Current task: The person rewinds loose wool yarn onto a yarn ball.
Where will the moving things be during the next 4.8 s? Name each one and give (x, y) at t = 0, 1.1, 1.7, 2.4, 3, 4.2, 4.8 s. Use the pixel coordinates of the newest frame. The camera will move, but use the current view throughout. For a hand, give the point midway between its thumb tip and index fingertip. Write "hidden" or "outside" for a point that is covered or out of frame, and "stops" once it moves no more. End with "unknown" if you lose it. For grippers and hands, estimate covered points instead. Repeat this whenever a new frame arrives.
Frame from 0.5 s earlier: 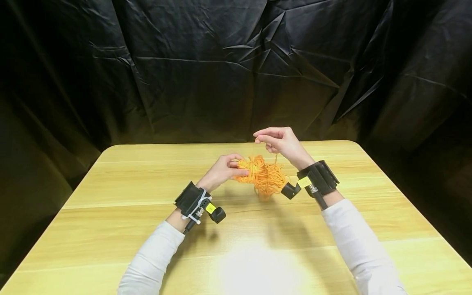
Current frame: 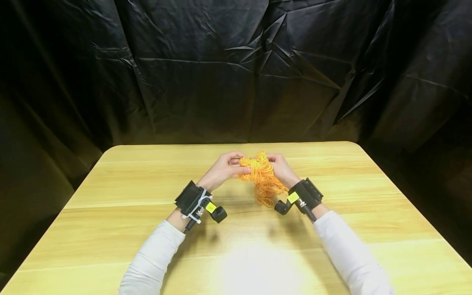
orange yarn ball: (255, 168) (245, 162) (250, 169) (253, 164) (247, 161) (252, 175) (249, 161)
left hand: (245, 166) (238, 161) (242, 167) (243, 162) (238, 159) (246, 172) (242, 160)
right hand: (252, 163) (242, 176) (255, 133) (252, 172) (243, 181) (257, 138) (244, 181)

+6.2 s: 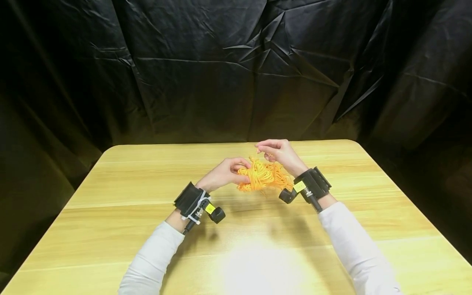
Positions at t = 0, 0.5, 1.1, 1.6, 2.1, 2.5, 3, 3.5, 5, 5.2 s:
orange yarn ball: (254, 175) (250, 162) (244, 163) (244, 168) (244, 173) (247, 179) (251, 184) (244, 163) (242, 158) (239, 158)
loose orange yarn: (277, 178) (268, 187) (270, 190) (267, 189) (267, 187) (267, 190) (268, 193) (263, 191) (260, 195) (260, 195)
left hand: (246, 175) (242, 161) (237, 162) (244, 163) (241, 166) (242, 174) (246, 180) (237, 161) (234, 152) (234, 151)
right hand: (252, 147) (250, 175) (245, 178) (243, 170) (245, 168) (251, 139) (249, 142) (251, 160) (235, 175) (240, 176)

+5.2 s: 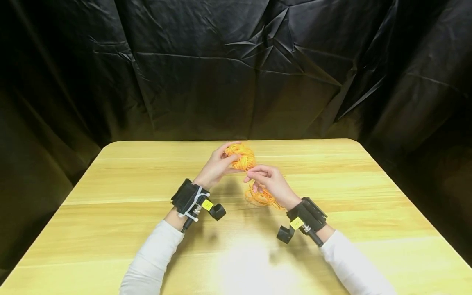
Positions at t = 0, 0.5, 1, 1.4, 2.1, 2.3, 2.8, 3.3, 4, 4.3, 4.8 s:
orange yarn ball: (240, 157) (246, 162) (249, 172) (245, 170) (241, 155) (243, 153) (247, 162) (248, 168) (245, 167) (242, 162) (244, 157)
loose orange yarn: (261, 194) (266, 195) (269, 188) (267, 187) (267, 182) (268, 180) (266, 194) (267, 188) (267, 186) (263, 191) (266, 186)
left hand: (235, 149) (242, 157) (244, 168) (238, 165) (235, 147) (236, 147) (240, 154) (242, 162) (239, 162) (237, 157) (234, 151)
right hand: (242, 175) (248, 175) (248, 155) (246, 151) (238, 182) (236, 187) (244, 178) (248, 160) (250, 149) (243, 167) (236, 181)

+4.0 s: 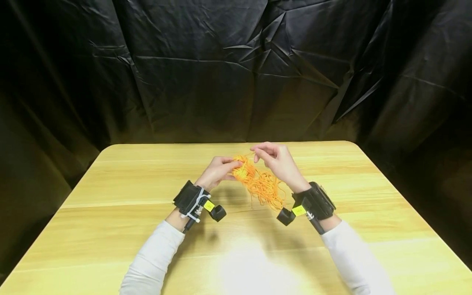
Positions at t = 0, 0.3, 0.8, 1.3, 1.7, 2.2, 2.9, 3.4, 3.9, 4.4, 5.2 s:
orange yarn ball: (243, 169) (241, 164) (243, 158) (246, 165) (249, 172) (246, 172) (238, 158) (246, 166) (248, 176) (249, 180) (239, 154)
loose orange yarn: (265, 188) (262, 193) (265, 187) (266, 194) (266, 191) (266, 189) (264, 196) (268, 197) (267, 193) (270, 189) (264, 195)
left hand: (238, 164) (235, 159) (233, 153) (239, 161) (242, 168) (238, 166) (229, 150) (238, 158) (242, 168) (244, 172) (228, 150)
right hand: (248, 151) (242, 169) (235, 182) (248, 169) (250, 156) (245, 154) (240, 181) (243, 182) (248, 166) (247, 157) (240, 172)

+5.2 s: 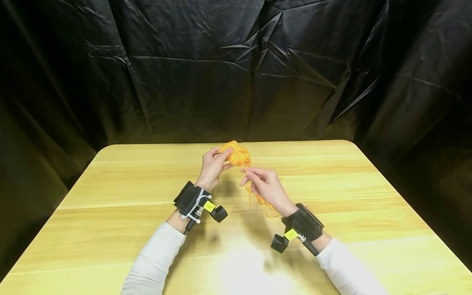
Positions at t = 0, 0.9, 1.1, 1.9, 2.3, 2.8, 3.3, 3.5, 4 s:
orange yarn ball: (237, 154) (244, 171) (245, 175) (241, 173) (240, 165) (238, 161) (241, 167) (243, 172) (243, 179)
left hand: (226, 150) (238, 165) (238, 167) (236, 162) (232, 157) (231, 152) (236, 160) (237, 166) (239, 169)
right hand: (238, 171) (246, 170) (245, 165) (235, 166) (231, 181) (235, 188) (243, 179) (247, 168) (243, 155)

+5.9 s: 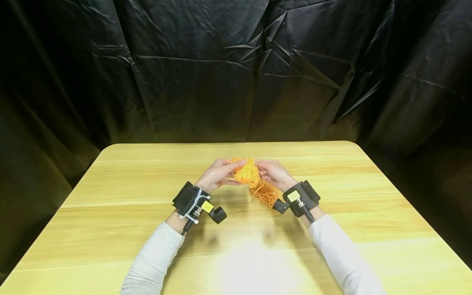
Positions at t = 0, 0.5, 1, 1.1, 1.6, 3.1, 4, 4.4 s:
orange yarn ball: (246, 172) (248, 174) (241, 163) (240, 160) (239, 156) (244, 172) (239, 157) (246, 168)
left hand: (241, 166) (242, 166) (229, 156) (228, 154) (227, 150) (233, 163) (226, 150) (239, 162)
right hand: (248, 164) (246, 154) (241, 167) (241, 168) (234, 189) (245, 153) (235, 185) (245, 183)

